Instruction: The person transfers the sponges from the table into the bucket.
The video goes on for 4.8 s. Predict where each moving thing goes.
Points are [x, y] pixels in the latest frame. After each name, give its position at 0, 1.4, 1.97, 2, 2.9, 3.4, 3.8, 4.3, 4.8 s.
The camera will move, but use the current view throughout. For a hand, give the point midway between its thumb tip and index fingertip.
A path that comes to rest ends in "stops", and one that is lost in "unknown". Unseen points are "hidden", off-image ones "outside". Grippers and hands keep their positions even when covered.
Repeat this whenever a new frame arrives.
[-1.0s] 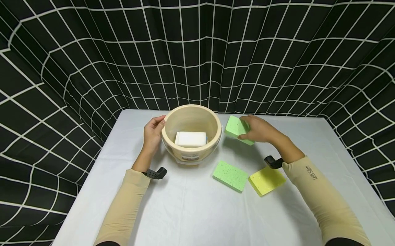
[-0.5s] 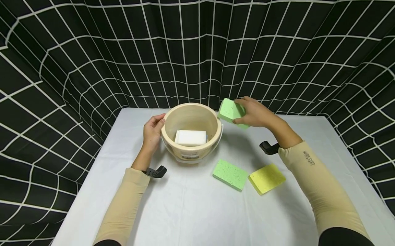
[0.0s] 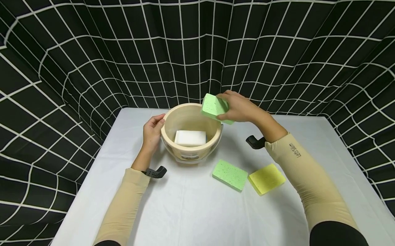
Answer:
green sponge: [217, 109] [190, 134] stops
green sponge: [230, 175] [230, 175] [230, 175] [230, 175] [229, 175] [229, 174] [242, 148] [232, 120] [207, 114]
right hand: [220, 108] [191, 136] [211, 128] [214, 129] [228, 172] [229, 172] [240, 145] [231, 117] [205, 113]

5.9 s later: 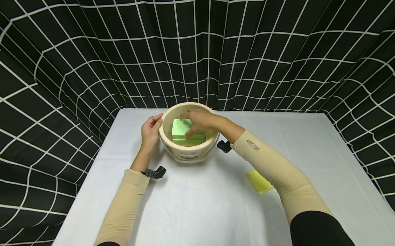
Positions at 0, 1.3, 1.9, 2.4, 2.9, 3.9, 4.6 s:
yellow sponge: [261, 180] [261, 180] [261, 180] [263, 179] [260, 167] [225, 114] [190, 120]
right hand: [185, 128] [233, 139] [260, 175] [264, 181] [261, 166] [222, 114] [186, 118]

